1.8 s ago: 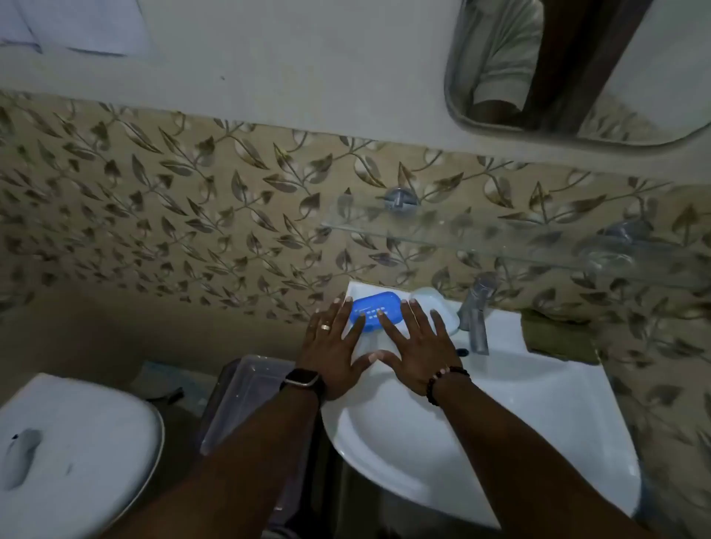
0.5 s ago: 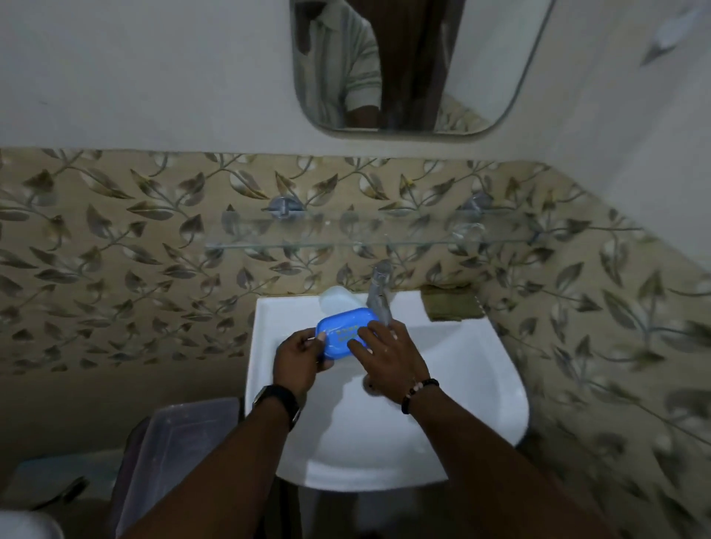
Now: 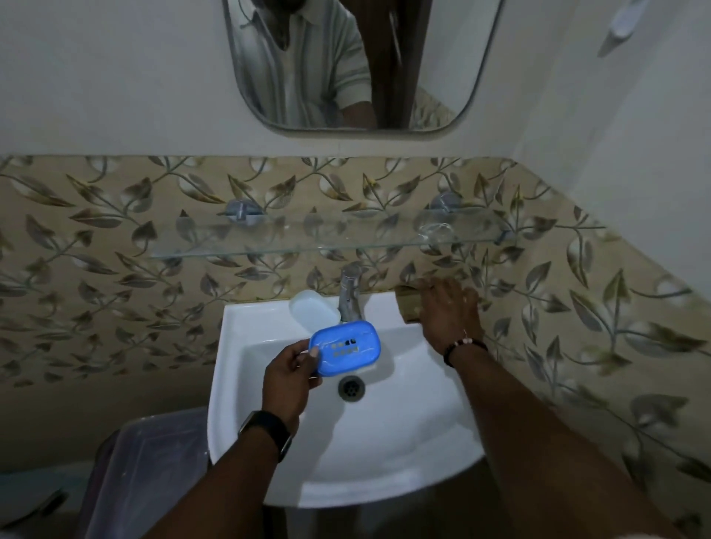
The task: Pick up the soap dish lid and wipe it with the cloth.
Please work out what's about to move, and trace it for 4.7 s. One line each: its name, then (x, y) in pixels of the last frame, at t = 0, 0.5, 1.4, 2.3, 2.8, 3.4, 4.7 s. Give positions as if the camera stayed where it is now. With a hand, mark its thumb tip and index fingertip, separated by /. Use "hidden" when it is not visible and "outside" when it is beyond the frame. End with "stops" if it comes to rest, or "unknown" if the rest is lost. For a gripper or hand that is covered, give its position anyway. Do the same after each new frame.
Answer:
blue slotted soap dish half: (344, 348) (353, 352) (353, 359) (328, 336) (334, 348) (333, 342) (373, 331)
olive green cloth: (412, 303) (427, 300) (363, 338) (356, 334) (358, 340) (386, 381) (411, 319)
left hand: (315, 350)/(318, 345) (322, 355)/(321, 349) (330, 354)/(333, 347) (299, 332)/(301, 326) (302, 341)/(305, 332) (301, 338)/(301, 334) (342, 330)/(356, 338)
right hand: (438, 319)/(427, 291) (418, 327)/(415, 313) (386, 358)/(366, 342) (369, 351)/(349, 331) (371, 347)/(369, 339) (395, 344)/(384, 345) (408, 305)/(400, 290)

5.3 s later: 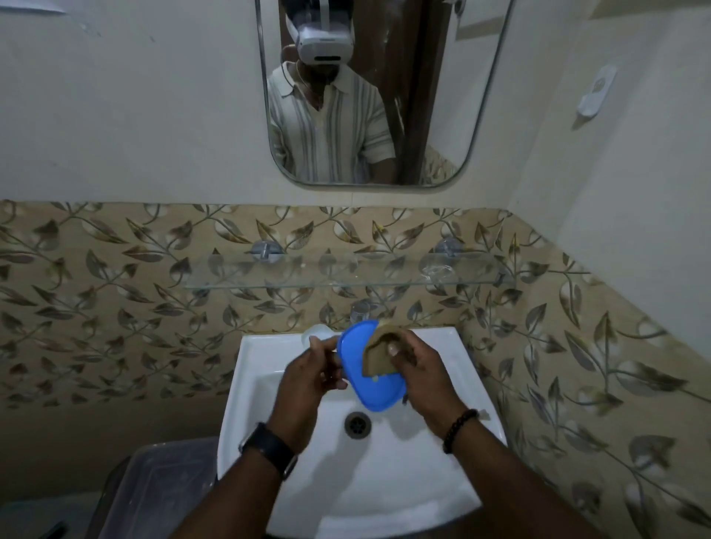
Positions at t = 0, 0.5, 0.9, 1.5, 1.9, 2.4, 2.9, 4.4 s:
blue slotted soap dish half: (367, 368) (376, 357) (372, 350) (361, 351) (361, 367) (349, 342) (368, 354) (327, 362)
olive green cloth: (383, 351) (407, 353) (365, 367) (372, 369) (377, 361) (404, 393) (404, 402) (384, 368)
left hand: (326, 340)/(353, 344) (347, 356)/(352, 366) (343, 361)/(356, 364) (328, 349)/(341, 352) (341, 357)/(351, 367) (325, 349)/(330, 344) (335, 368)/(344, 343) (296, 361)/(300, 345)
right hand: (390, 342)/(380, 329) (412, 343)/(405, 333) (378, 392)/(364, 355) (383, 378)/(367, 362) (388, 371)/(373, 346) (412, 367)/(400, 371) (396, 353)/(397, 361) (386, 349)/(376, 340)

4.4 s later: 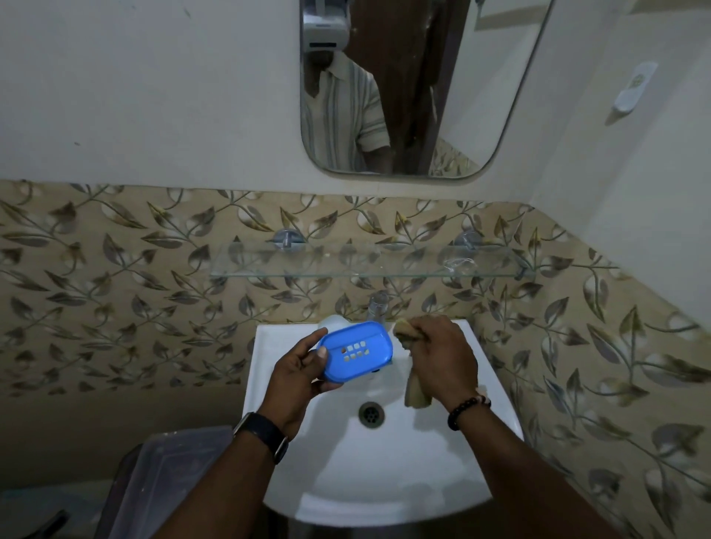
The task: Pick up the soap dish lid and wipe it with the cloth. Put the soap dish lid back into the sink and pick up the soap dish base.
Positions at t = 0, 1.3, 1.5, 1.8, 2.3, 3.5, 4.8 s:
blue slotted soap dish half: (354, 351) (364, 364) (362, 364) (376, 362) (358, 368) (291, 368) (288, 342)
olive green cloth: (413, 358) (448, 329) (448, 338) stops
left hand: (324, 350)/(327, 334) (338, 356)/(345, 345) (339, 355)/(344, 345) (363, 351)/(360, 344) (333, 363)/(338, 353) (263, 366)/(270, 361) (283, 358)/(258, 343)
right hand: (415, 339)/(405, 330) (465, 317)/(459, 312) (464, 336)/(466, 330) (455, 354)/(452, 332) (430, 314)/(428, 288) (313, 333)/(313, 345) (304, 330)/(305, 321)

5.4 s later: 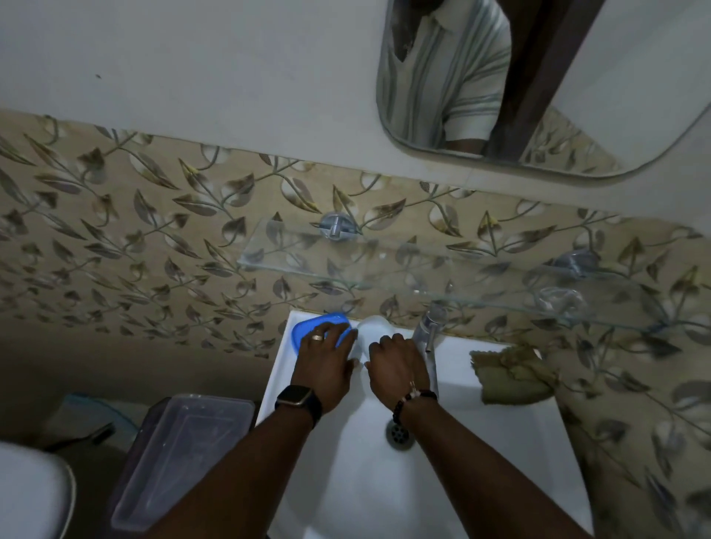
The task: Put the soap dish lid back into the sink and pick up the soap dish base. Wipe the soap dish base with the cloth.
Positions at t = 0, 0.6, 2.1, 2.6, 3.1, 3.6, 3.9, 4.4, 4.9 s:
white soap dish half: (378, 335) (373, 344) (404, 394) (411, 386) (402, 386) (421, 392) (423, 381) (416, 387) (407, 398)
olive green cloth: (512, 376) (512, 376) (512, 376) (512, 376) (502, 374) (463, 374) (405, 407) (400, 414) (418, 418)
left hand: (351, 369)/(349, 339) (362, 365)/(361, 365) (381, 371)/(388, 384) (379, 379)/(391, 379) (371, 376)/(385, 373) (400, 383)/(417, 384) (384, 395)/(402, 388) (378, 384)/(398, 381) (380, 386)/(398, 388)
right hand: (373, 365)/(377, 364) (385, 377)/(377, 374) (451, 449)/(425, 434) (518, 372)/(526, 344) (505, 387)/(494, 364) (475, 392)/(466, 372) (418, 428)/(407, 404) (406, 446)/(387, 426) (432, 459)/(420, 425)

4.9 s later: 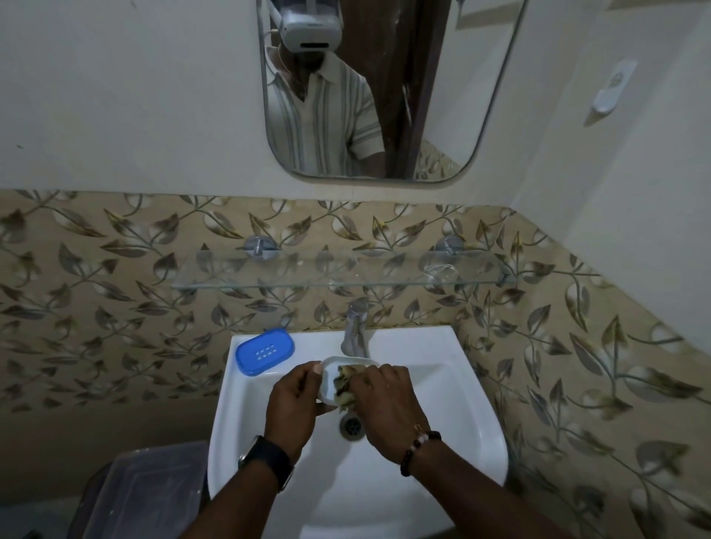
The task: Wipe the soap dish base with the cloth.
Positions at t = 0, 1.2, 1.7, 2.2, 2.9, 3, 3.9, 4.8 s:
white soap dish half: (343, 379) (352, 363) (369, 346) (373, 348) (378, 354) (365, 351) (375, 354) (373, 371)
olive green cloth: (349, 385) (384, 365) (396, 353) (408, 350) (417, 342) (388, 354) (410, 363) (437, 352)
left hand: (315, 366)/(330, 366) (335, 345)/(352, 354) (330, 349)/(352, 341) (344, 355)/(361, 355) (346, 338)/(365, 345) (346, 339)/(367, 345) (363, 356)/(352, 336) (346, 371)/(357, 372)
right hand: (366, 416)/(352, 391) (400, 349)/(391, 338) (418, 342)/(390, 334) (399, 338)/(380, 330) (423, 362)/(422, 345) (398, 372)/(388, 354) (405, 358)/(409, 347) (441, 350)/(440, 329)

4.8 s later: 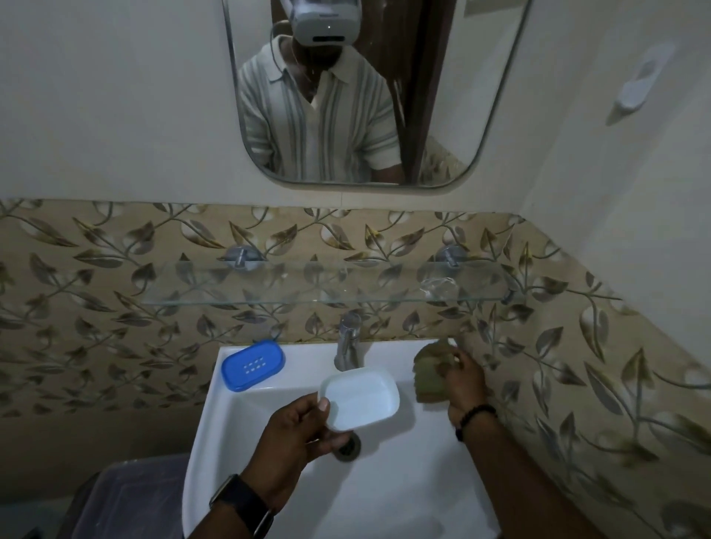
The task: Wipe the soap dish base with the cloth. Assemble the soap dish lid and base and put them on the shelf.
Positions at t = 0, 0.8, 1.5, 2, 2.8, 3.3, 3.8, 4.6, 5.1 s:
blue slotted soap dish half: (252, 366) (252, 366) (252, 366) (259, 370) (265, 379) (282, 398) (290, 406) (319, 392) (339, 399)
white soap dish half: (359, 399) (357, 403) (221, 439) (192, 453) (210, 405) (241, 387) (249, 393) (313, 376) (336, 380)
olive green cloth: (434, 371) (422, 346) (425, 364) (425, 364) (425, 364) (425, 364) (425, 364) hidden hidden
left hand: (328, 400)/(342, 399) (328, 407)/(339, 399) (181, 462)/(197, 445) (151, 480)/(169, 462) (185, 417)/(199, 398) (240, 402)/(252, 379) (272, 415)/(268, 380) (276, 397)/(276, 357) (289, 393)/(299, 356)
right hand: (440, 369)/(439, 346) (420, 352)/(422, 338) (246, 357)/(235, 329) (269, 384)/(255, 369) (286, 361)/(267, 350) (295, 368)/(278, 361) (307, 374)/(293, 363) (342, 392)/(343, 350) (369, 389)/(369, 351)

